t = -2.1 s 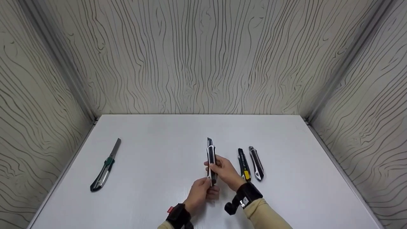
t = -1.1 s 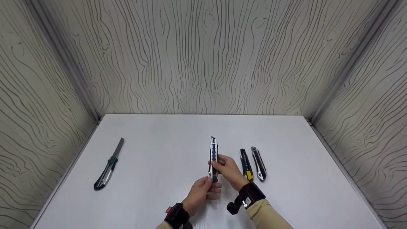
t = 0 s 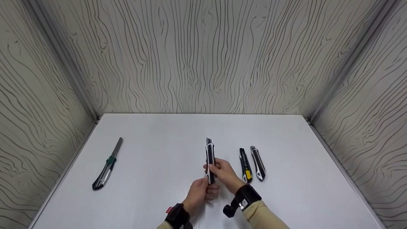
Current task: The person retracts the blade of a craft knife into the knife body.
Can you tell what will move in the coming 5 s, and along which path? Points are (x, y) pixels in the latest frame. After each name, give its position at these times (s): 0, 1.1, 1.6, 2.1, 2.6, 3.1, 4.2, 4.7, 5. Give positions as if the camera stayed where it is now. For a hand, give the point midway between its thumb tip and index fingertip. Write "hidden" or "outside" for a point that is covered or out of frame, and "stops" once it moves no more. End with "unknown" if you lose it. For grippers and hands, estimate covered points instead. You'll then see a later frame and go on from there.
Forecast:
black and silver craft knife: (211, 162) (211, 162) (217, 163) (227, 161) (228, 166) (226, 165) (228, 168) (228, 164) (228, 164)
left hand: (216, 184) (216, 186) (219, 185) (228, 186) (216, 182) (214, 183) (202, 179) (161, 172) (131, 169)
right hand: (213, 169) (213, 172) (217, 172) (228, 172) (231, 175) (233, 174) (235, 170) (219, 170) (206, 173)

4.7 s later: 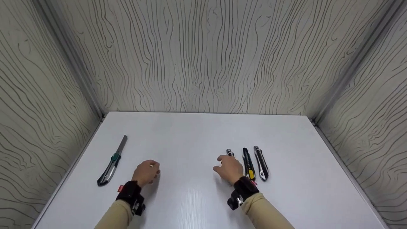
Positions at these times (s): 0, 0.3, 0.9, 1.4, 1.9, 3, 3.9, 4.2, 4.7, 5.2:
green and gray craft knife: (111, 167) (111, 167) (109, 162) (112, 160) (114, 159) (174, 153) (207, 163) (209, 163) (210, 165) (212, 166)
left hand: (164, 170) (135, 166) (111, 182) (114, 185) (118, 183) (179, 169) (211, 182) (213, 181) (213, 183) (218, 187)
right hand: (221, 169) (208, 172) (193, 176) (195, 175) (196, 176) (209, 169) (214, 164) (215, 164) (218, 161) (219, 157)

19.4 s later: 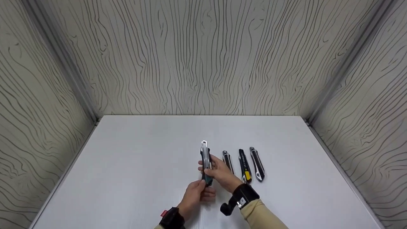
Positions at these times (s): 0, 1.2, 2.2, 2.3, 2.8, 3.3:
green and gray craft knife: (206, 163) (205, 164) (212, 169) stops
left hand: (213, 187) (211, 186) (210, 190) (208, 189) (204, 189) (204, 189)
right hand: (210, 167) (209, 170) (217, 176) (217, 176) (217, 175) (219, 178)

